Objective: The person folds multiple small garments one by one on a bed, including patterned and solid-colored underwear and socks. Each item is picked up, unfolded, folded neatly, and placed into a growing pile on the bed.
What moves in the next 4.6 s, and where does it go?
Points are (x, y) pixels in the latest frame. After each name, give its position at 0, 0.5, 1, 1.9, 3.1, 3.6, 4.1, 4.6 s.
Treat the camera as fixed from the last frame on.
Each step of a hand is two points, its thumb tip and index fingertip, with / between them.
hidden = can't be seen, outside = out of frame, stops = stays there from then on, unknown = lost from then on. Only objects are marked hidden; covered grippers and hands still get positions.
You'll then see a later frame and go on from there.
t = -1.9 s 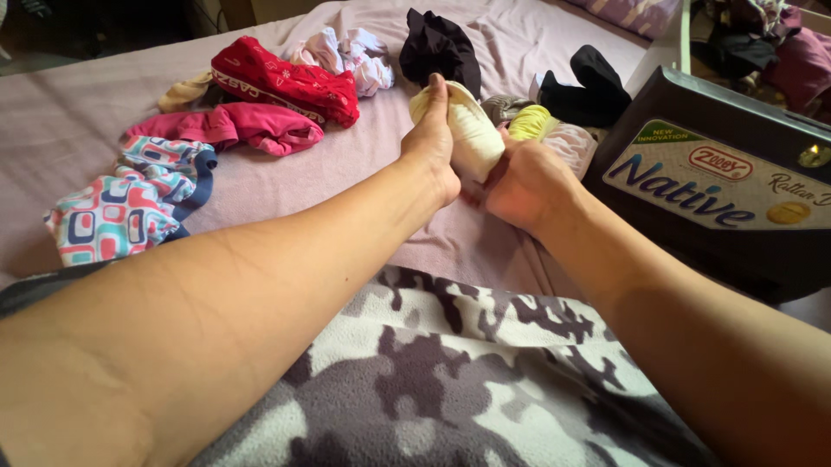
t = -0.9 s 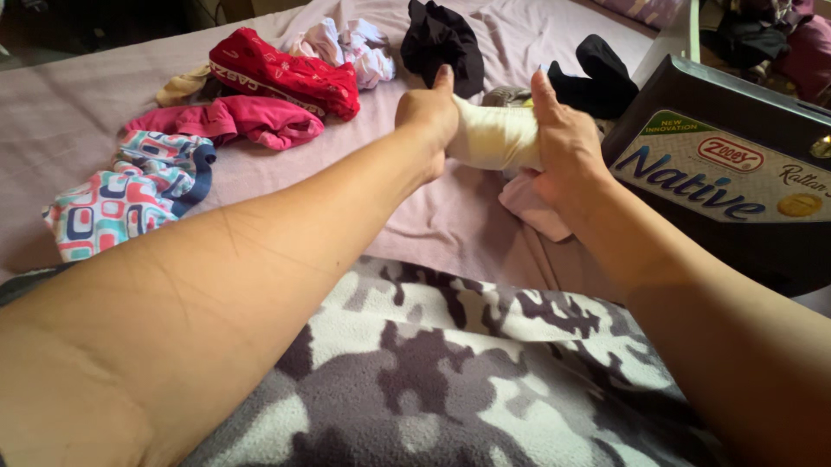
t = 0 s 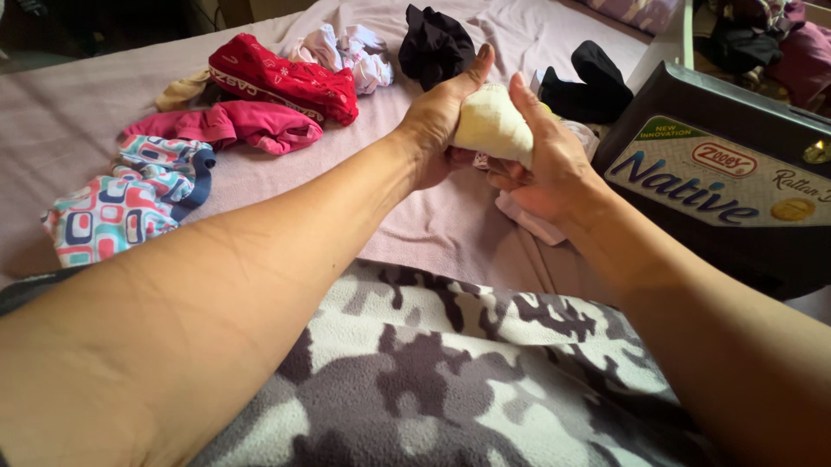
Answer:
cream underwear: (493, 125) (481, 113) (467, 117) (467, 181) (424, 214) stops
hot pink underwear: (231, 125) (231, 125) (231, 125) (231, 125) (358, 162) (353, 114) (328, 122) (339, 199)
left hand: (485, 50)/(493, 100) (483, 83)/(475, 103) (462, 83)/(460, 122) (420, 144)/(411, 147) (367, 104)/(361, 81) (235, 48)/(237, 37) (186, 131)/(205, 124) (216, 190)/(228, 165)
right hand: (525, 81)/(499, 116) (482, 119)/(491, 129) (467, 131)/(484, 145) (480, 190)/(470, 176) (404, 119)/(400, 97) (487, 84)/(492, 69) (490, 151)/(480, 155) (449, 173)/(448, 154)

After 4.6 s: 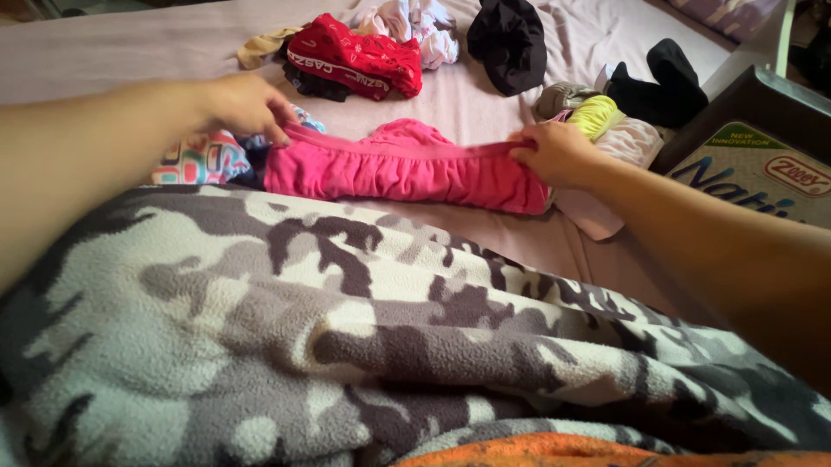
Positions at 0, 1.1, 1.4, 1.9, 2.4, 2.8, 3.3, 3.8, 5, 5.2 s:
hot pink underwear: (406, 169) (414, 185) (396, 192) (396, 168) (376, 173) (382, 176) (409, 181) (429, 188) (422, 180) (415, 183)
left hand: (289, 148)/(300, 127) (321, 198)/(364, 191) (298, 175)/(312, 176) (297, 131)/(300, 140) (290, 146)/(291, 142) (337, 120)/(340, 118) (418, 125)/(420, 130) (428, 153)/(445, 151) (396, 171)/(435, 163) (409, 174)/(437, 164)
right hand: (513, 157)/(513, 138) (501, 232)/(478, 189) (509, 205)/(500, 196) (510, 127)/(507, 127) (409, 116)/(405, 117) (398, 150)/(382, 145) (433, 155)/(439, 155) (471, 171)/(459, 149) (449, 203)/(435, 205) (434, 200)/(427, 183)

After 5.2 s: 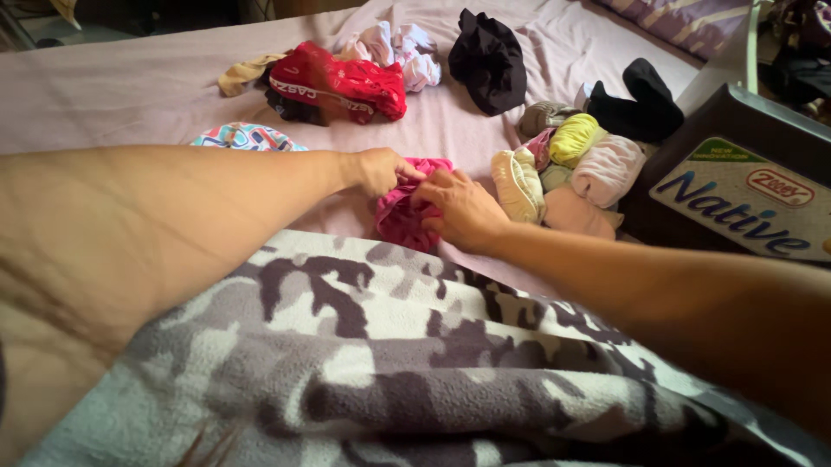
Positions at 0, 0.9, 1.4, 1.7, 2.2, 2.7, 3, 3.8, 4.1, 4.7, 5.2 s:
hot pink underwear: (409, 205) (412, 201) (410, 196) (411, 194) (407, 189) (410, 184) (406, 186) (421, 195) (424, 195) (441, 199) (441, 206)
left hand: (400, 194)/(427, 184) (390, 184)/(427, 182) (402, 198)/(429, 179) (408, 195)/(427, 187) (408, 185)/(421, 187) (393, 179)/(418, 180) (409, 177)/(415, 174) (422, 181)/(415, 163) (422, 173)/(412, 172) (423, 207)/(424, 195) (455, 192)/(430, 185)
right hand: (429, 222)/(421, 206) (423, 216)/(430, 212) (432, 244)/(411, 222) (423, 203)/(413, 192) (393, 230)/(407, 194) (418, 186)/(425, 194) (418, 184)/(426, 189) (438, 183)/(432, 176) (436, 184)/(450, 180) (445, 197)/(453, 210) (461, 192)/(453, 197)

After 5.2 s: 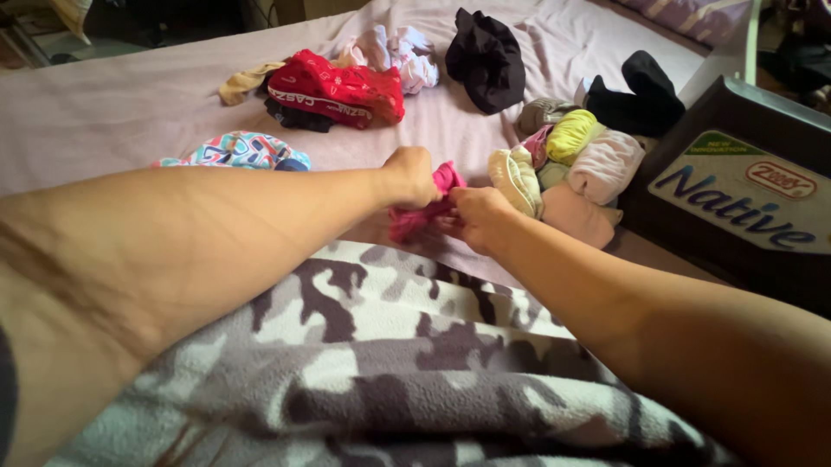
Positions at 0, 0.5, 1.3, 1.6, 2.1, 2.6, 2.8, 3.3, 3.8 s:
hot pink underwear: (430, 205) (502, 159) (533, 155) (530, 184) (508, 146) (521, 140) (522, 147) (524, 140) (512, 147)
left hand: (442, 191)/(417, 184) (485, 136)/(494, 142) (518, 89)/(513, 129) (544, 109)/(529, 151) (491, 83)/(485, 125) (539, 92)/(513, 137) (534, 98)/(509, 144) (526, 104)/(511, 130) (517, 139)/(520, 148)
right hand: (448, 191)/(441, 196) (533, 144)/(517, 138) (565, 97)/(554, 117) (547, 101)/(531, 115) (547, 146)/(532, 146) (516, 143)/(523, 151) (521, 142)/(527, 153) (547, 125)/(526, 140) (534, 156)/(527, 157)

